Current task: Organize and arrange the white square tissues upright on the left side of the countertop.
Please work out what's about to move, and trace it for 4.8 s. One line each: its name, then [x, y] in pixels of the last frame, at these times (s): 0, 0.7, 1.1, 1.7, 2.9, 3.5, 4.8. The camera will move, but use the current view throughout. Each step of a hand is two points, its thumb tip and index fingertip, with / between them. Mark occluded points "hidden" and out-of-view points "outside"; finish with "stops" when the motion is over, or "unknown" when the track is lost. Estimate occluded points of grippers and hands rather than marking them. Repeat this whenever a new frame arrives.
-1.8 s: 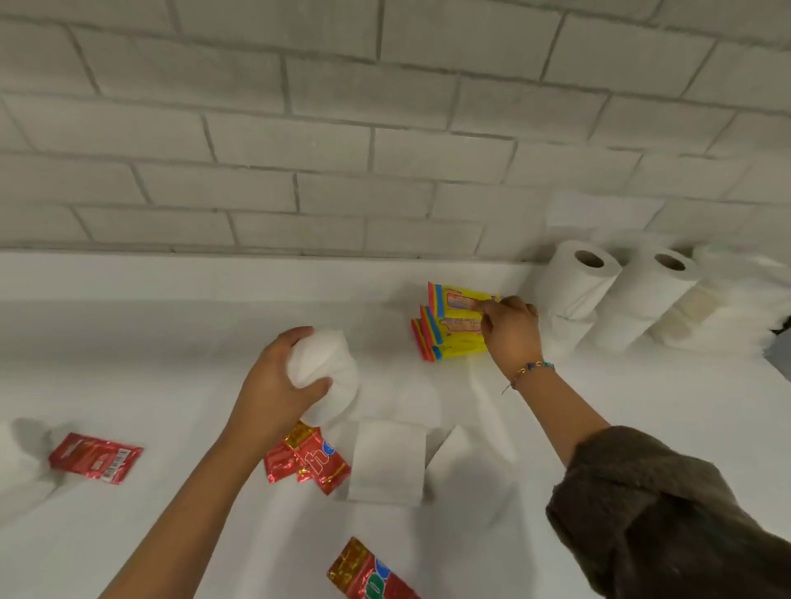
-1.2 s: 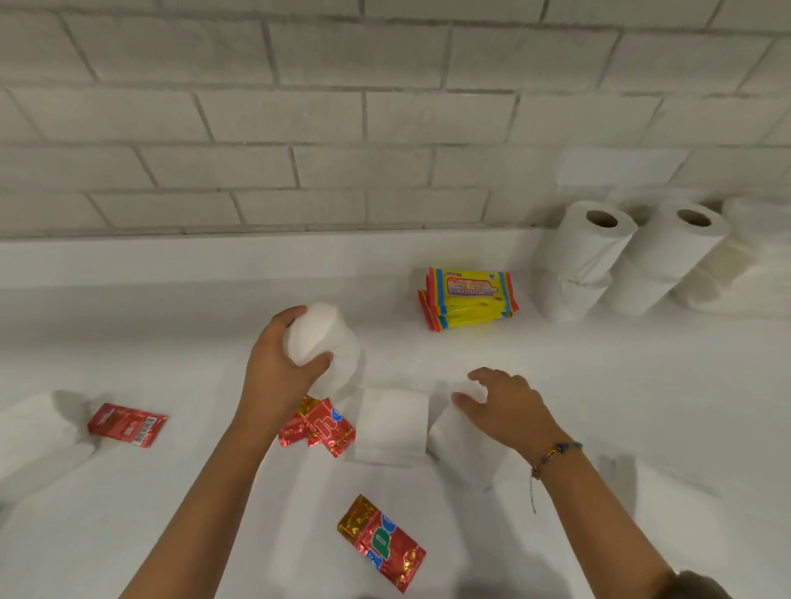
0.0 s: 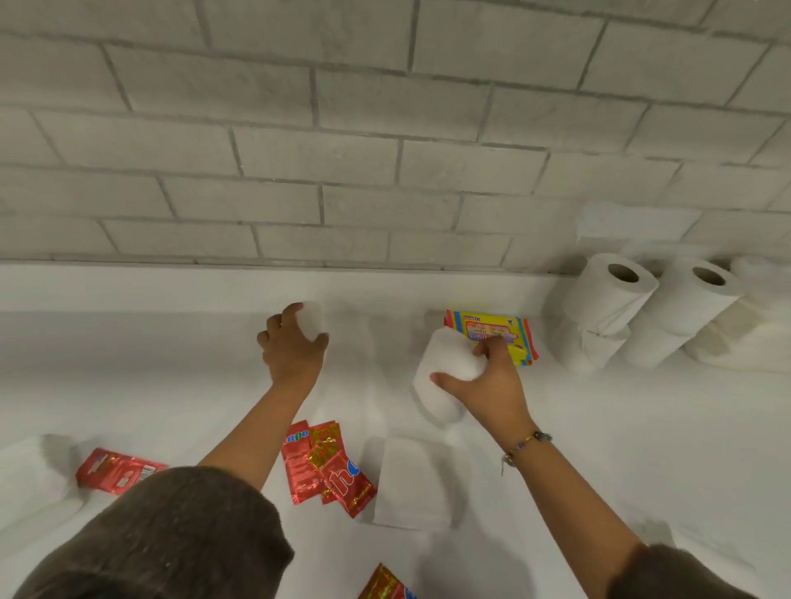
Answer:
white square tissue pack: [309, 324] [305, 347] stops
white square tissue pack: [446, 373] [370, 330] [372, 345] stops
white square tissue pack: [414, 483] [414, 483] [417, 486] [480, 488] [234, 337] [224, 352] [217, 352]
white square tissue pack: [711, 556] [711, 556] [711, 556] [673, 574] [397, 298] [375, 299] [382, 298]
left hand: [327, 334]/[299, 307] [311, 413]/[315, 397] [402, 450]/[367, 428] [483, 487]/[456, 426] [243, 345]/[214, 312] [228, 372]/[217, 344] outside
right hand: [432, 377]/[472, 355] [358, 356]/[394, 329] [481, 472]/[483, 455] [632, 592]/[676, 538] [394, 312]/[412, 276] [380, 326]/[413, 281] outside/[57, 445]

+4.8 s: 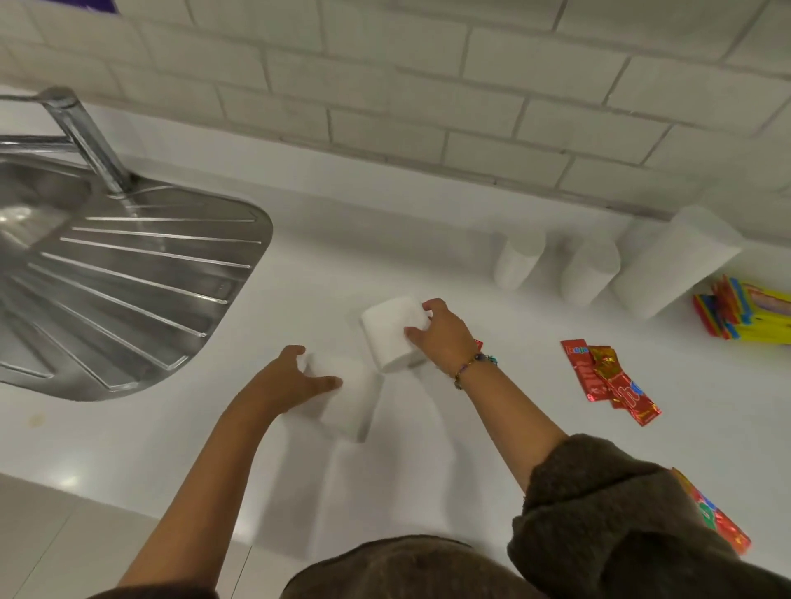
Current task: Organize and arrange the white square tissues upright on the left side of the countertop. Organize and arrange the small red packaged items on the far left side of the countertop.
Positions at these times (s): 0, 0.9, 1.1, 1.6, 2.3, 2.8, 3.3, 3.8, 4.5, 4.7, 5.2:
white square tissue pack: [395, 331] [631, 227] [650, 213] [628, 234] stops
white square tissue pack: [345, 394] [472, 224] [543, 180] [549, 202] [544, 210] stops
red sachet with barcode: [477, 346] [477, 346] [477, 346] [477, 346] [453, 339] [447, 334] [424, 270] [426, 250] stops
red sachet with blue logo: [583, 369] [583, 369] [583, 369] [583, 369] [578, 360] [537, 349] [465, 283] [458, 258] stops
red and gold sachet: [632, 395] [632, 395] [632, 395] [632, 395] [632, 395] [632, 395] [632, 395] [632, 395] [633, 393] [655, 401] [513, 362]
red and gold sachet with green logo: [603, 358] [603, 358] [603, 358] [603, 358] [603, 358] [603, 358] [603, 358] [603, 358] [603, 364] [604, 372] [442, 350]
left hand: [341, 380]/[303, 346] [476, 226]/[451, 207] [561, 192]/[515, 172] [569, 224]/[524, 192] [471, 371]/[467, 341] [470, 363]/[456, 337] [436, 304]/[430, 276] [421, 281]/[427, 253] [611, 414]/[632, 395] [625, 429]/[634, 393] [455, 381]/[456, 358]
right hand: [405, 325]/[423, 305] [612, 237]/[669, 217] [621, 225]/[678, 210] [598, 247]/[660, 234] [578, 394]/[587, 372] [522, 384]/[529, 366] [441, 338]/[456, 295] [440, 319]/[458, 260] [655, 430]/[638, 403] [649, 436]/[657, 413] [494, 412]/[506, 371]

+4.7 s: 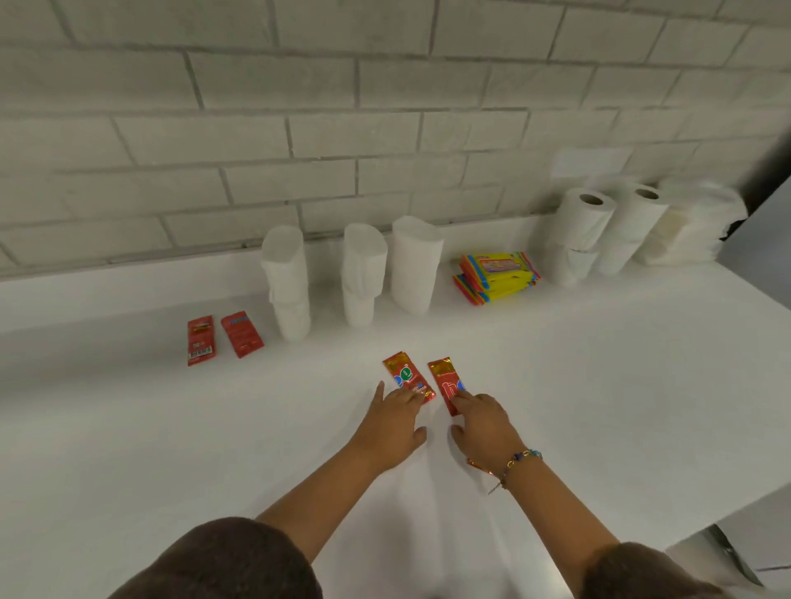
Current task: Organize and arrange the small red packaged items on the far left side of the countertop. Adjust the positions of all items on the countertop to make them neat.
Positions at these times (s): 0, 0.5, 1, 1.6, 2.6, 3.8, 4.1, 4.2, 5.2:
red and gold sachet: [449, 383] [321, 411] [167, 386] [170, 342] [170, 342] [170, 342] [170, 342] [170, 342] hidden
red and gold sachet with green logo: [408, 375] [251, 434] [121, 403] [122, 349] [122, 352] [122, 352] [122, 352] [122, 352] hidden
red and gold sachet with green logo: [508, 458] [508, 458] [508, 458] [508, 458] [414, 457] [46, 379] [31, 379] [31, 379] hidden
left hand: [427, 425]/[425, 388] [259, 468]/[257, 441] [113, 428]/[120, 407] [108, 375]/[119, 350] [322, 462]/[338, 450] outside [2, 437]/[25, 420] [64, 414]/[84, 399] [693, 409]/[711, 411]
right hand: [449, 419]/[451, 393] [308, 479]/[313, 426] [113, 469]/[159, 404] [134, 403]/[163, 346] [410, 510]/[413, 461] [29, 425]/[57, 389] [68, 403]/[85, 379] [130, 397]/[146, 384] [768, 418]/[749, 424]

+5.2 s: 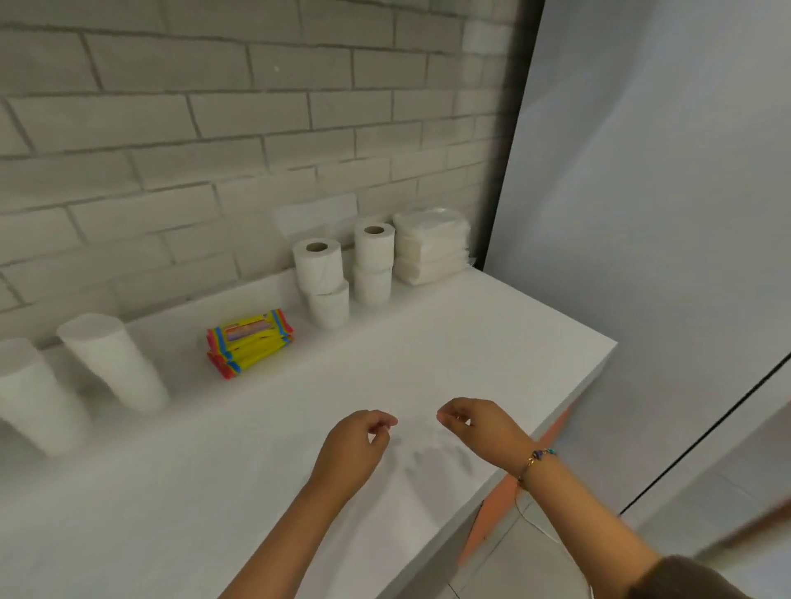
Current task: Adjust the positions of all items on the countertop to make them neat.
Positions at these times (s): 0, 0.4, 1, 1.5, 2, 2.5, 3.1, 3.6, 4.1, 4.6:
left hand: [383, 426]/[399, 422] [422, 338]/[433, 333] [427, 288]/[427, 291] [415, 224]/[398, 243] [412, 225]/[414, 236] [406, 226]/[408, 249] [405, 218]/[416, 236] [408, 235]/[404, 241] [409, 235]/[410, 240] [410, 227]/[410, 236]
right hand: [440, 413]/[437, 421] [472, 329]/[468, 338] [490, 257]/[487, 270] [467, 222]/[455, 244] [453, 206]/[441, 240] [455, 221]/[445, 242] [455, 215]/[441, 228] [453, 218]/[440, 232] [452, 215]/[437, 235] [461, 211]/[443, 240]

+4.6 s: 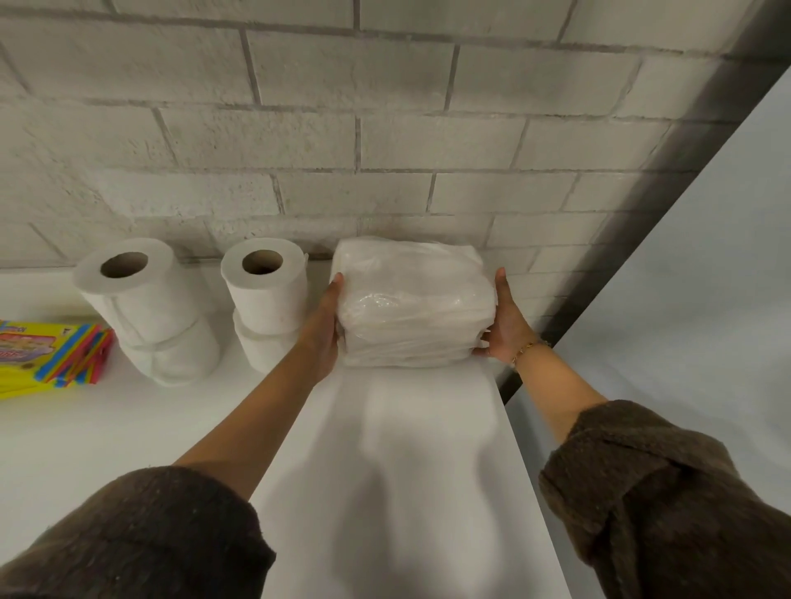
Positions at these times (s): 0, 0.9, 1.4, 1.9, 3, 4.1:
stack of plastic-wrapped white napkins: [413, 303] [430, 301] stops
stack of two toilet paper rolls: [148, 311] [148, 311] [148, 311] [151, 311] [178, 306] [184, 306]
stack of two toilet paper rolls: [267, 303] [267, 303] [267, 303] [268, 304] [246, 307] [243, 312]
left hand: [346, 274]/[364, 282] [167, 375]/[198, 372] [108, 361]/[104, 336] [164, 326]/[124, 286] [197, 322]/[160, 290] outside
right hand: [499, 267]/[457, 298] [327, 386]/[325, 392] [238, 351]/[312, 334] [228, 333]/[287, 289] [213, 347]/[264, 300] [23, 422]/[108, 374]

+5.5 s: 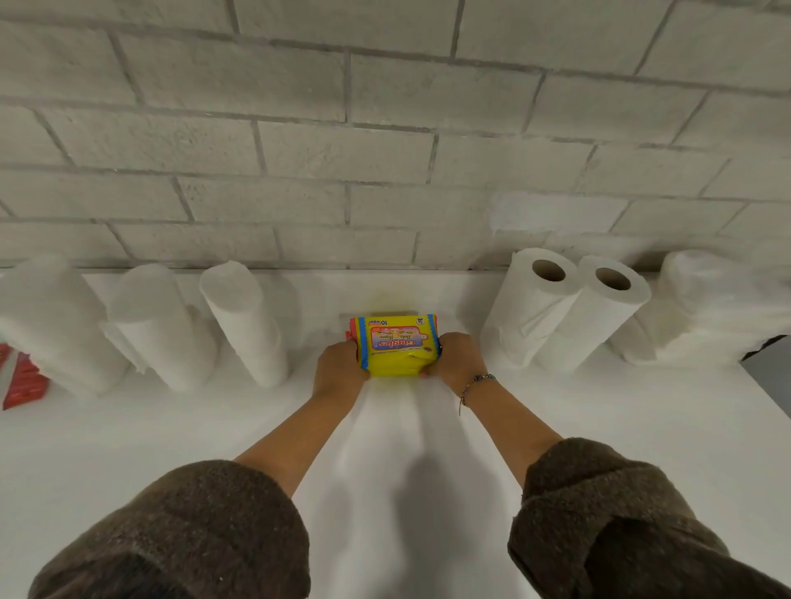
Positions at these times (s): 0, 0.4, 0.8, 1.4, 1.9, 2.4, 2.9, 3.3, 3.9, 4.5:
white square tissue pack: [263, 358] [263, 358] [263, 358] [263, 358] [252, 358] [236, 347] [203, 359] [207, 361] stops
white square tissue pack: [89, 366] [89, 366] [89, 366] [89, 366] [80, 354] [107, 367] [108, 368] [107, 359] [124, 352] [113, 369]
white square tissue pack: [235, 299] [235, 299] [235, 299] [235, 299] [248, 302] [226, 298] [197, 299] [208, 296] [212, 292] [222, 293]
white square tissue pack: [151, 309] [151, 309] [151, 309] [151, 309] [151, 309] [151, 309] [151, 309] [157, 298] [171, 292] [179, 289]
white square tissue pack: [47, 306] [47, 306] [47, 306] [47, 306] [45, 298] [77, 303] [79, 310] [83, 302] [109, 296] [117, 294]
left hand: [371, 371]/[365, 357] [378, 370]/[367, 348] [336, 418]/[314, 380] [132, 461]/[113, 423] [80, 370]/[12, 320] [114, 345]/[83, 311] [136, 365]/[105, 312] [146, 352]/[92, 299] [157, 346]/[131, 303] [80, 395]/[57, 334]
right hand: [417, 373]/[432, 361] [422, 372]/[437, 363] [435, 402]/[448, 401] [246, 424]/[297, 367] [232, 363]/[297, 319] [208, 343]/[247, 315] [182, 345]/[196, 321] [194, 348]/[224, 318] [190, 342]/[226, 320] [188, 390]/[246, 353]

